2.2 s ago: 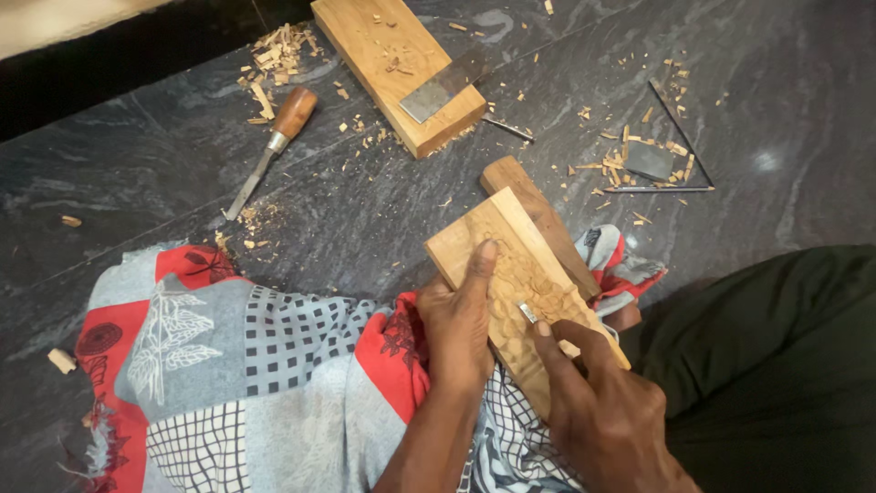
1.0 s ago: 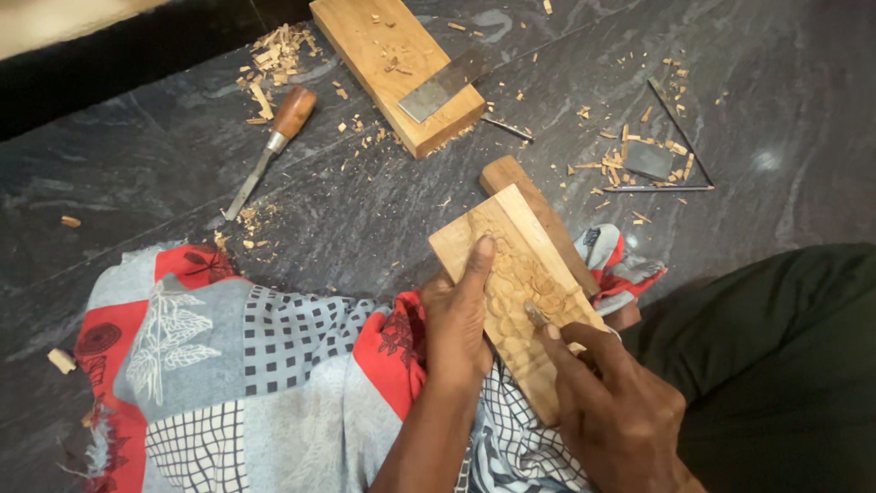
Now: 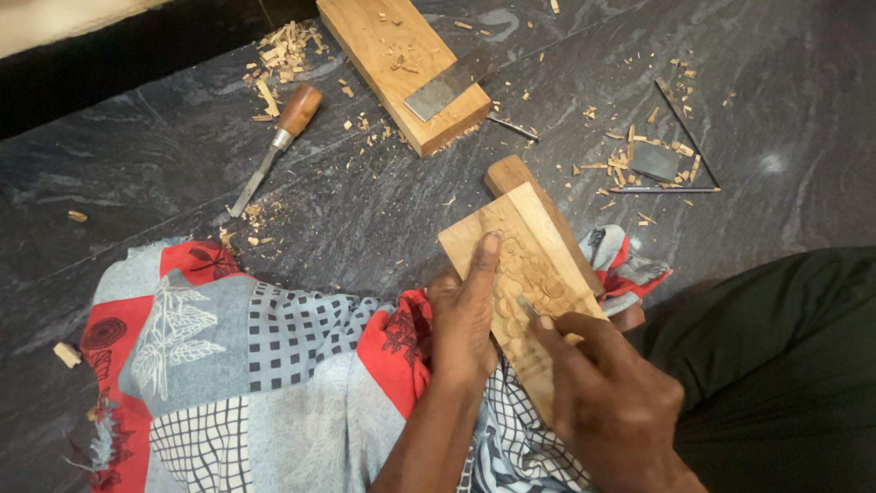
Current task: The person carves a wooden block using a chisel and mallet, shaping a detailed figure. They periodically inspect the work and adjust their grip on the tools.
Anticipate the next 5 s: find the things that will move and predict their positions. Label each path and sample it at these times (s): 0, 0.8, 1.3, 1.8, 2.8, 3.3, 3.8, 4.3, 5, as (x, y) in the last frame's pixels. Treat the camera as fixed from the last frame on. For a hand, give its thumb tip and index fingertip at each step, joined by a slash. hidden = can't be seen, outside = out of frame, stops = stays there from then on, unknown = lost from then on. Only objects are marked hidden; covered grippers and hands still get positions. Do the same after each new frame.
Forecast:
carved wooden block: (530, 296) (525, 295) (524, 294) (522, 292) (547, 287) (535, 285) stops
small metal carving chisel: (535, 316) (541, 320) (547, 315) (543, 315) (566, 304) (575, 311) (552, 314) stops
left hand: (492, 240)/(501, 235) (477, 234)/(493, 243) (482, 239)/(501, 246) (488, 247)/(499, 246) (536, 240)/(545, 234) (513, 233)/(525, 230) (516, 236)/(523, 232) (512, 235)/(522, 235) (521, 237)/(533, 229)
right hand: (563, 355)/(542, 324) (570, 359)/(558, 322) (581, 363)/(565, 315) (583, 369)/(557, 320) (598, 329)/(563, 306) (609, 353)/(588, 317) (592, 361)/(568, 315) (572, 361)/(558, 324) (586, 343)/(569, 322)

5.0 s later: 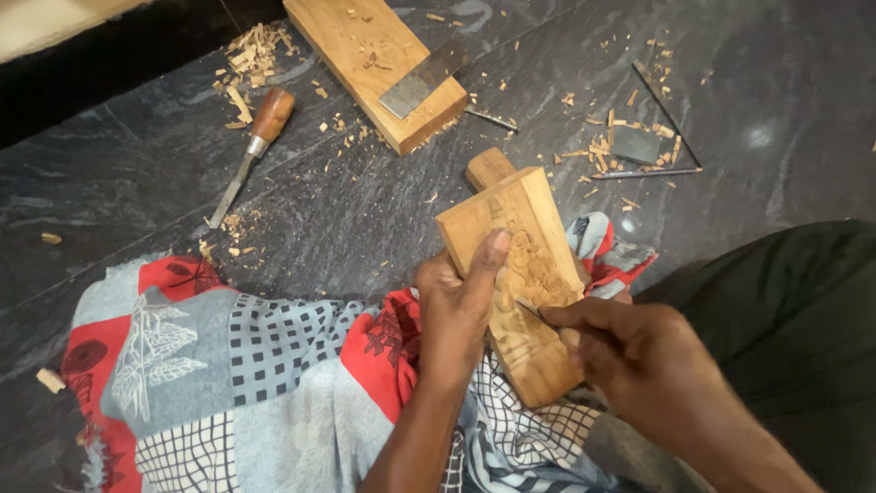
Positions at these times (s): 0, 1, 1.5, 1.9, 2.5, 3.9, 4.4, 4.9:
small metal carving chisel: (537, 314) (553, 322) (536, 313) (544, 306) (553, 325) (539, 293) (547, 299) (554, 300)
right hand: (572, 342)/(555, 322) (592, 355)/(574, 324) (577, 362)/(555, 315) (593, 338)/(565, 309) (599, 358)/(582, 328) (607, 335)/(555, 296) (574, 297)/(553, 286) (612, 328)/(583, 306)

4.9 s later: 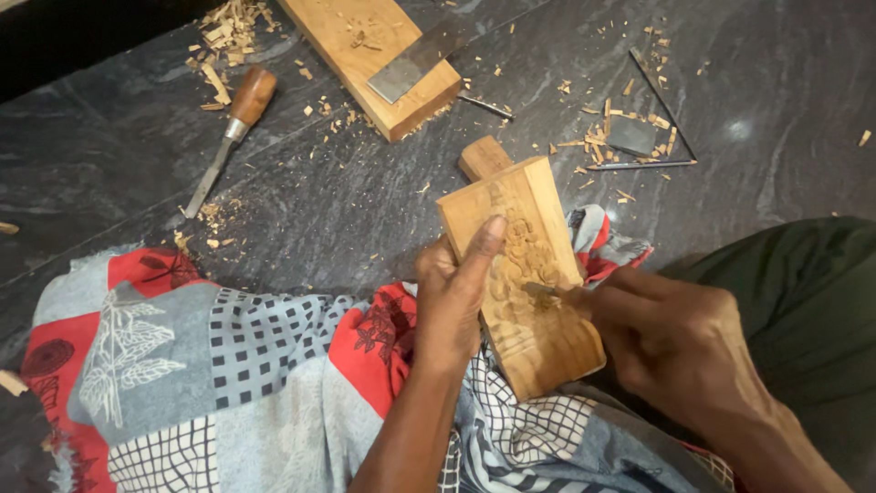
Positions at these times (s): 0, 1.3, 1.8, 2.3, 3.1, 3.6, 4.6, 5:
right hand: (609, 320)/(581, 298) (616, 326)/(586, 290) (580, 329)/(559, 295) (604, 322)/(556, 286) (572, 299)/(547, 285) (584, 319)/(558, 301) (585, 328)/(557, 297) (582, 337)/(555, 293)

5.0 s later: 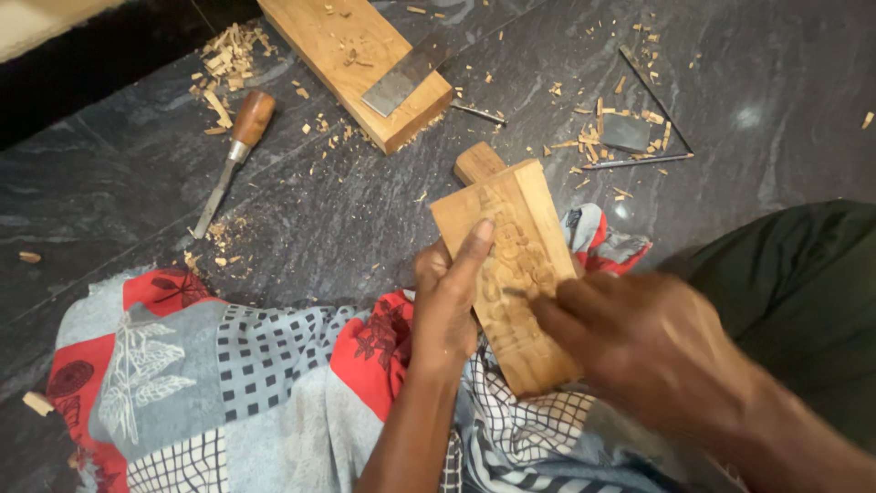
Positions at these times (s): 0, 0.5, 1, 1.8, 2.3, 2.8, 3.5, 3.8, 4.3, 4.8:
small metal carving chisel: (526, 296) (531, 295) (524, 300) (534, 314) (526, 299) (535, 284) (528, 279) (525, 281) (528, 277) (553, 322)
left hand: (485, 227)/(498, 213) (482, 225)/(493, 215) (477, 226)/(490, 215) (475, 232)/(485, 222) (472, 226)/(487, 218) (468, 226)/(481, 222) (477, 226)/(488, 220) (476, 226)/(490, 220) (491, 226)/(500, 220) (481, 222)/(493, 216)
right hand: (573, 341)/(543, 298) (571, 328)/(551, 291) (563, 332)/(546, 296) (590, 360)/(551, 322) (559, 329)/(545, 304) (573, 312)/(551, 283) (578, 303)/(548, 275) (569, 296)/(545, 277) (587, 310)/(542, 280) (586, 359)/(560, 327)

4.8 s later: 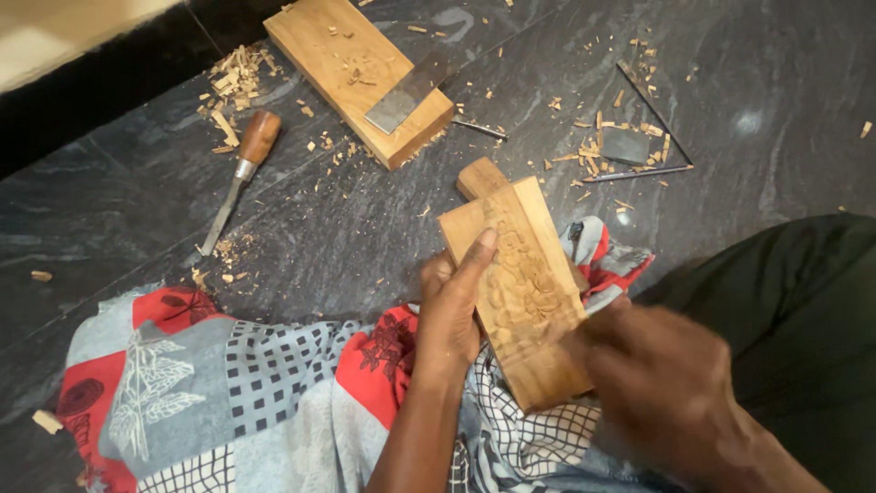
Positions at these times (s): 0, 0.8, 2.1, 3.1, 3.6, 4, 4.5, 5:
small metal carving chisel: (561, 333) (537, 291) (568, 299) (530, 307) (520, 295) (527, 305) (538, 313) (521, 306)
left hand: (489, 237)/(501, 230) (490, 234)/(501, 230) (487, 240)/(499, 233) (486, 239)/(501, 239) (481, 232)/(490, 225) (475, 239)/(482, 225) (480, 241)/(491, 236) (479, 239)/(492, 239)
right hand: (594, 369)/(568, 338) (572, 312)/(555, 293) (594, 326)/(586, 300) (567, 357)/(546, 317) (548, 350)/(529, 304) (572, 348)/(545, 307) (554, 335)/(544, 314) (537, 334)/(525, 310)

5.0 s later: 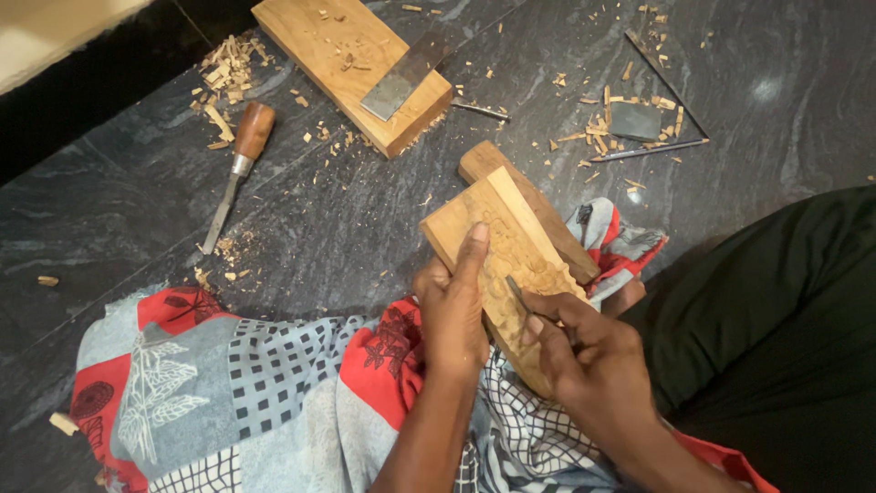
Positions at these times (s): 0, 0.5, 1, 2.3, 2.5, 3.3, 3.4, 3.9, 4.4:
small metal carving chisel: (523, 300) (548, 308) (533, 296) (522, 314) (522, 314) (515, 314) (513, 310) (513, 311) (563, 389)
right hand: (540, 329)/(528, 304) (569, 326)/(549, 306) (564, 327)/(544, 297) (545, 348)/(528, 313) (544, 347)/(528, 313) (532, 347)/(516, 311) (535, 356)/(515, 313) (532, 355)/(512, 315) (545, 331)/(524, 300)

